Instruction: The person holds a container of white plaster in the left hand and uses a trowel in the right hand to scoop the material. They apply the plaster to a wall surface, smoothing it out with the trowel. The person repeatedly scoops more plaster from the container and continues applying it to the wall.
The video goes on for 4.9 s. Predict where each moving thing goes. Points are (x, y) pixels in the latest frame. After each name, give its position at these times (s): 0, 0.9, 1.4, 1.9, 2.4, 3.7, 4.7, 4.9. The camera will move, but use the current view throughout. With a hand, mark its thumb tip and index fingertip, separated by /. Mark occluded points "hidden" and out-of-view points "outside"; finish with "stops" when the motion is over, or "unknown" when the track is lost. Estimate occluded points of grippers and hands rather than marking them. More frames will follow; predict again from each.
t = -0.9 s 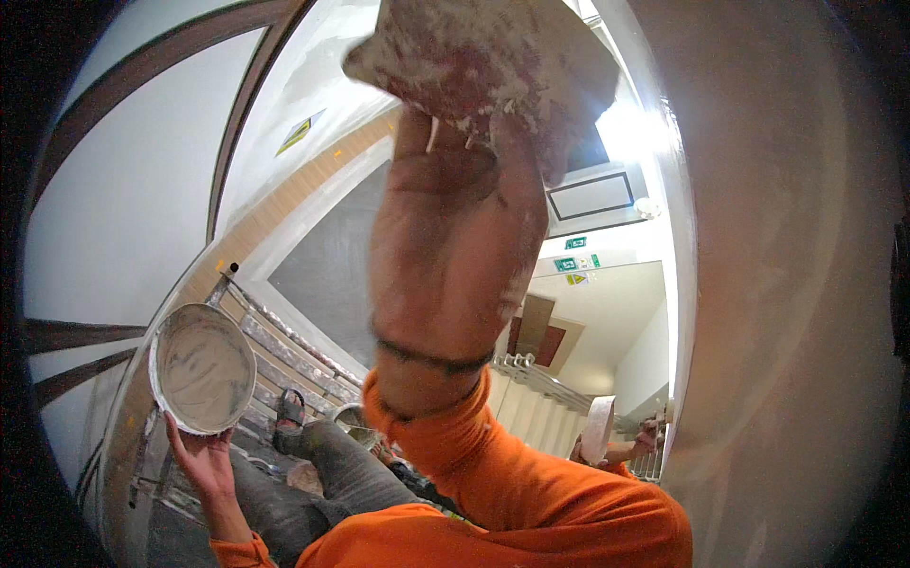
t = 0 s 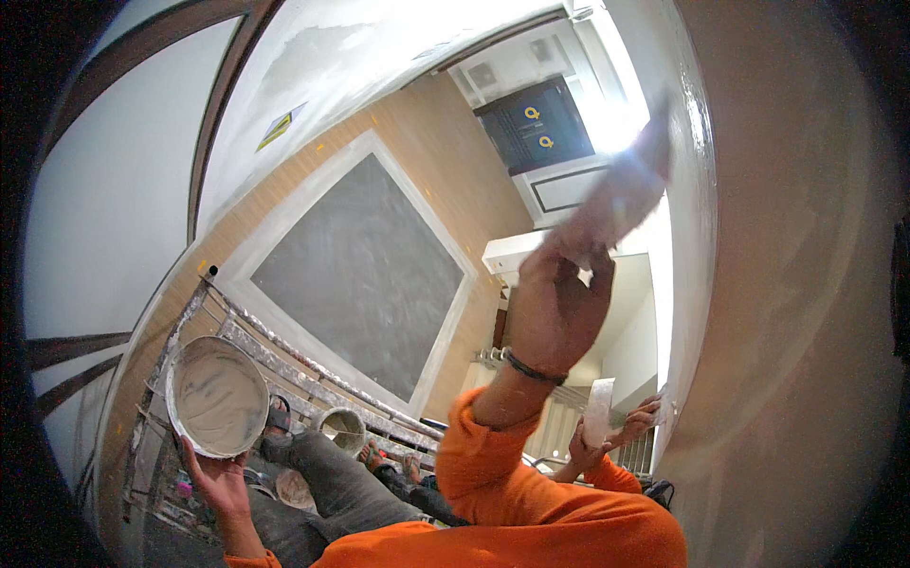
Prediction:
round plaster container: (218, 396) (217, 382) (237, 373) (298, 326) (342, 304) (238, 314) (355, 73) (407, 7)
flat plaster-covered trowel blade: (626, 192) (654, 106) (682, 336) (486, 320) (533, 343) (446, 349) hidden hidden
left hand: (190, 441)/(204, 418) (178, 426)/(191, 407) (193, 413)/(202, 394) (244, 378)/(236, 344) (290, 375)/(271, 322) (187, 409)/(177, 342) (225, 127)/(277, 110) (286, 19)/(322, 42)
right hand: (624, 260)/(635, 215) (639, 159)/(629, 110) (660, 345)/(666, 316) (498, 371)/(510, 343) (528, 399)/(548, 361) (448, 384)/(438, 354) unknown

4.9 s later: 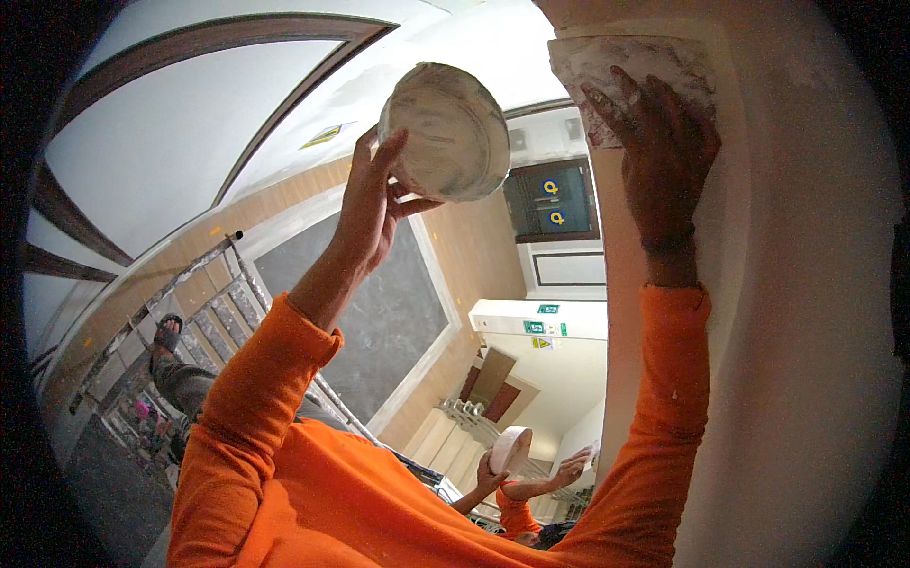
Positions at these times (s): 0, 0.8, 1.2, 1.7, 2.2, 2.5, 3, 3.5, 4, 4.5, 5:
round plaster container: (444, 132) (490, 107) (504, 98) (508, 87) (514, 89) (499, 92) (497, 95) (498, 93) (382, 127) (229, 259) (244, 249)
flat plaster-covered trowel blade: (631, 88) (628, 77) (623, 70) (647, 84) (619, 69) (606, 64) (622, 85) (619, 77) (535, 165) (524, 78) (490, 186)
left hand: (399, 133)/(401, 126) (459, 99)/(442, 98) (472, 86)/(461, 86) (474, 72)/(472, 74) (473, 67)/(475, 70) (470, 72)/(459, 70) (465, 74)/(457, 74) (467, 76)/(455, 75) (333, 132)/(334, 125) (182, 285)/(193, 271) (191, 274)/(203, 260)
right hand: (633, 124)/(593, 82) (630, 110)/(594, 75) (621, 108)/(587, 71) (650, 120)/(608, 80) (622, 104)/(579, 65) (592, 88)/(585, 65) (619, 116)/(596, 89) (629, 115)/(588, 80) (546, 209)/(552, 191) (527, 110)/(520, 93) (524, 210)/(531, 197)

